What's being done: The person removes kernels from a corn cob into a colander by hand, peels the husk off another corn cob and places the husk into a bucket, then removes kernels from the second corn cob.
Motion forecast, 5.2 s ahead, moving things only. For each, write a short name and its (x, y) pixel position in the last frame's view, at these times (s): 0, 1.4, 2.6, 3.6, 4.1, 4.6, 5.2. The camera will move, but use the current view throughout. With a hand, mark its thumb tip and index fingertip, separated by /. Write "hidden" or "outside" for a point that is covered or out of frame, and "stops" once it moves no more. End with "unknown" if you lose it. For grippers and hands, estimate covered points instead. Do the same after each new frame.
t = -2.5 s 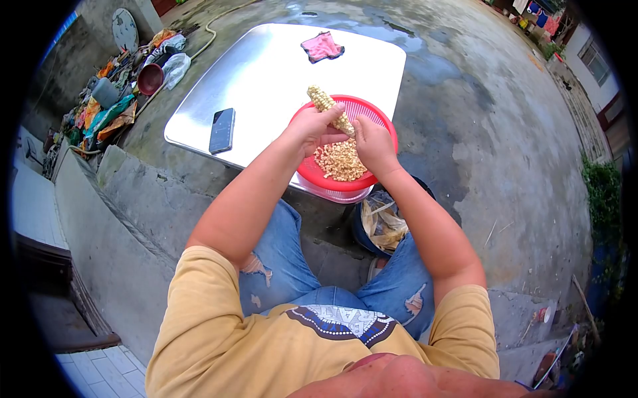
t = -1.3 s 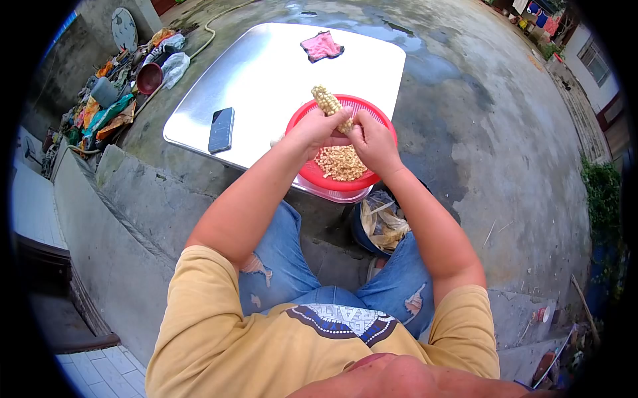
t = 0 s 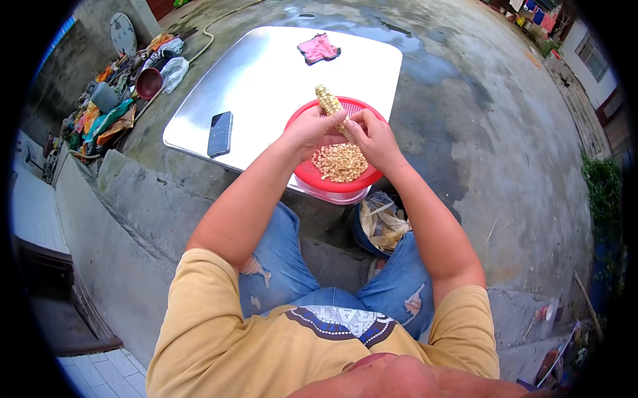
husked corn cob: (334, 110) (338, 108) (342, 113) (369, 120) (365, 124) stops
left hand: (346, 109)/(348, 113) (340, 110)/(345, 105) (349, 119)/(349, 108) (358, 130)/(362, 138) (350, 134)/(356, 143) (352, 131)/(355, 144) (352, 123)/(356, 141)
right hand: (353, 122)/(353, 123) (356, 118)/(350, 125) (355, 126)/(354, 124) (379, 105)/(379, 108) (375, 109)/(376, 112) stops

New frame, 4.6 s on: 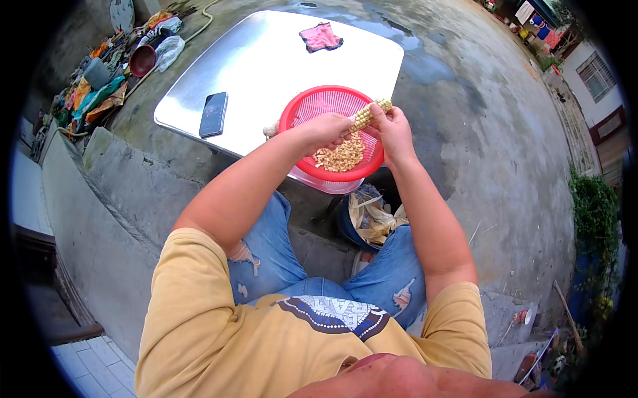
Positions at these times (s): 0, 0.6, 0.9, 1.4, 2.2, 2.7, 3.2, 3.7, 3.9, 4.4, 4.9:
left hand: (353, 121)/(354, 135) (354, 113)/(355, 131) (351, 115)/(354, 127) (346, 117)/(350, 129) (349, 110)/(352, 126) (357, 118)/(357, 131) (350, 111)/(350, 129) (355, 107)/(355, 124) (357, 113)/(356, 127) (359, 112)/(355, 129) (353, 116)/(354, 129)

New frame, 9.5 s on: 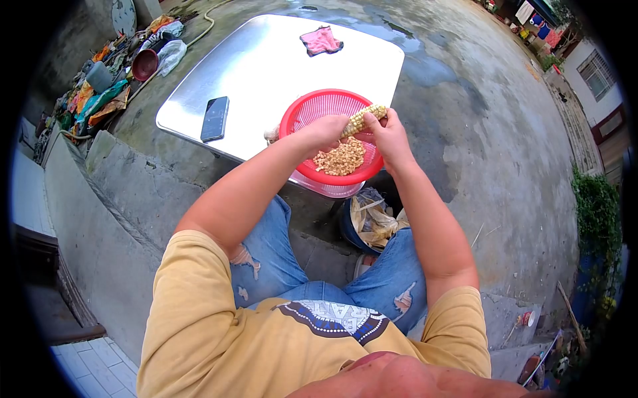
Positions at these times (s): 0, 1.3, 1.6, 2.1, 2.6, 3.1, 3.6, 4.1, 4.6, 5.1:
right hand: (366, 113)/(368, 111) (379, 104)/(371, 112) (383, 104)/(375, 113) (378, 106)/(371, 115) (377, 107)/(370, 115) (379, 107)/(372, 114) (375, 109)/(368, 117) stops

